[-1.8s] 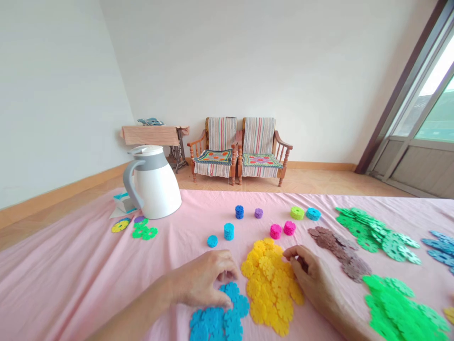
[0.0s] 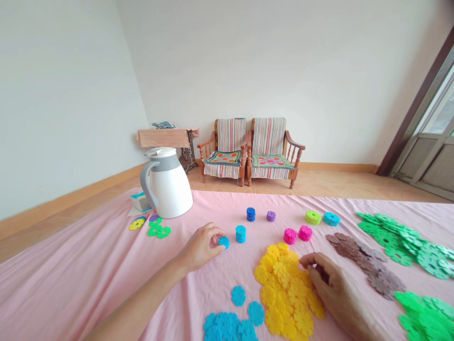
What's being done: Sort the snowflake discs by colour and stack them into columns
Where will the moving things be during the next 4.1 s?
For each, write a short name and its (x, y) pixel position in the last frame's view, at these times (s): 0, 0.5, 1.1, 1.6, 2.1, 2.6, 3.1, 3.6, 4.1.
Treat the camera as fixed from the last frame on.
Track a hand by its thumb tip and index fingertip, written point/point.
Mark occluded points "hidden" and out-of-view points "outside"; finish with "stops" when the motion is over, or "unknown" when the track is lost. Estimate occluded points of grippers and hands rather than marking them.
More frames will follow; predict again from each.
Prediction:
light blue snowflake disc: (238, 296) (239, 295) (236, 280) (223, 239) (224, 241) (224, 241) (224, 241) hidden hidden
light blue snowflake disc: (256, 313) (256, 313) (256, 313) (256, 313) (256, 313) (256, 313) (256, 311) (241, 273) (224, 240)
left hand: (223, 247)/(227, 240) (237, 317)/(242, 291) (229, 289)/(237, 279) (218, 244)/(223, 237) (220, 247)/(225, 241) (254, 330)/(258, 308) (250, 323)/(259, 312) (236, 282)/(240, 273) (217, 244)/(227, 239)

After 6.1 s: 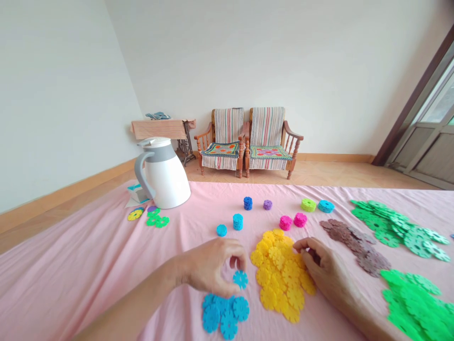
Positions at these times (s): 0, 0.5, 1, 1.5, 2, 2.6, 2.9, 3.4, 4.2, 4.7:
light blue snowflake disc: (240, 279) (221, 228) (221, 228) (221, 228) (221, 228) hidden hidden hidden hidden hidden
light blue snowflake disc: (240, 309) (240, 309) (240, 309) (240, 308) (238, 299) (220, 227) stops
left hand: (232, 289)/(242, 276) (219, 233)/(220, 226) (220, 230)/(220, 225) (239, 331)/(244, 307) (234, 315)/(242, 296) (219, 232)/(221, 225) (220, 233)/(222, 227) (223, 232)/(224, 227) (221, 304)/(229, 298) (246, 309)/(250, 289)

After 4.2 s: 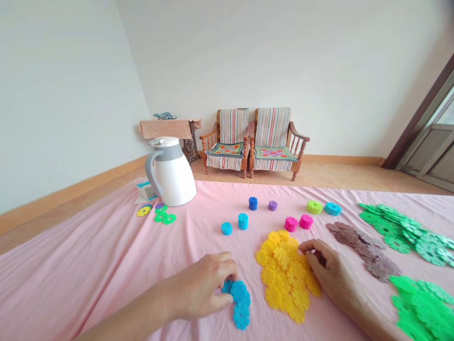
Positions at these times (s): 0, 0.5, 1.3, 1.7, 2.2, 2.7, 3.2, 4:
light blue snowflake disc: hidden (251, 289) (226, 224) (227, 225) (227, 225) (227, 224) (227, 224) hidden
light blue snowflake disc: hidden hidden (245, 288) (245, 288) (245, 288) (245, 288) (245, 287) (226, 223)
left hand: (227, 299)/(235, 294) (251, 306)/(255, 286) (229, 228)/(229, 222) (229, 230)/(229, 224) (234, 253)/(237, 245) (238, 301)/(253, 291) (239, 305)/(248, 286) (224, 228)/(230, 222)

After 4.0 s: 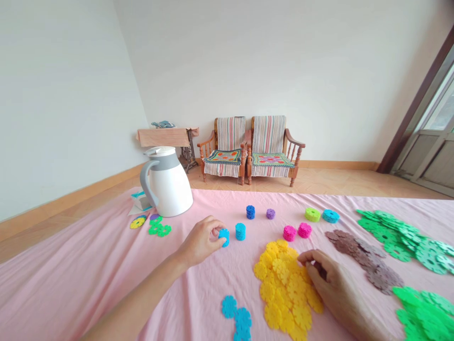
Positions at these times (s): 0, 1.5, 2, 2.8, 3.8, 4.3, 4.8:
light blue snowflake disc: (229, 306) (230, 303) (223, 236) stops
light blue snowflake disc: (243, 318) (243, 318) (243, 318) (243, 318) (243, 312) (241, 286) (241, 287)
left hand: (221, 240)/(227, 233) (224, 328)/(235, 303) (226, 247)/(224, 237) (228, 242)/(227, 234) (237, 327)/(247, 314) (235, 294)/(243, 287) (236, 297)/(241, 292)

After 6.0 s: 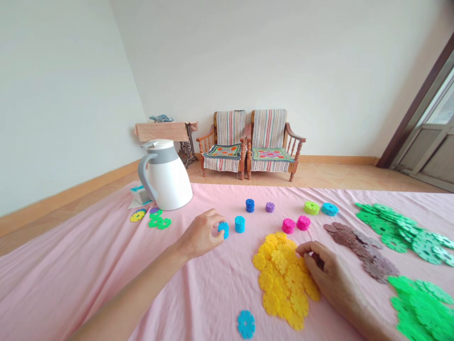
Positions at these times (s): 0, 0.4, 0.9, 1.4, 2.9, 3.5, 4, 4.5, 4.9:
light blue snowflake disc: (245, 324) (245, 324) (247, 317) (224, 226) hidden hidden hidden hidden hidden
left hand: (220, 232)/(230, 226) (224, 234)/(231, 230) (241, 336)/(249, 321) (219, 233)/(224, 227) (228, 239)/(231, 223) (227, 236)/(230, 225) (226, 236)/(237, 226) stops

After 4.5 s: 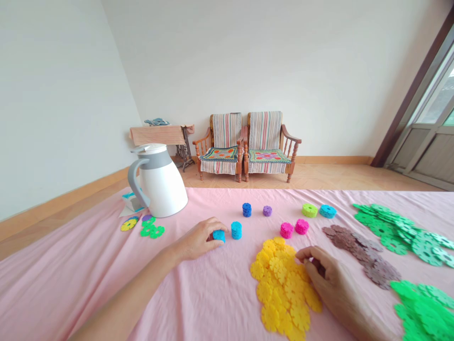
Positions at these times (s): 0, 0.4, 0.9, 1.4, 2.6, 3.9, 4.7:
left hand: (220, 243)/(232, 234) (222, 244)/(230, 232) (223, 242)/(230, 232) (217, 245)/(223, 232) (225, 250)/(230, 234) (227, 248)/(229, 231) outside
right hand: (308, 264)/(298, 262) (308, 264)/(299, 262) (308, 264)/(299, 262) (308, 264)/(298, 263) (308, 264)/(299, 262) (309, 264)/(299, 262) (297, 275)/(289, 264)

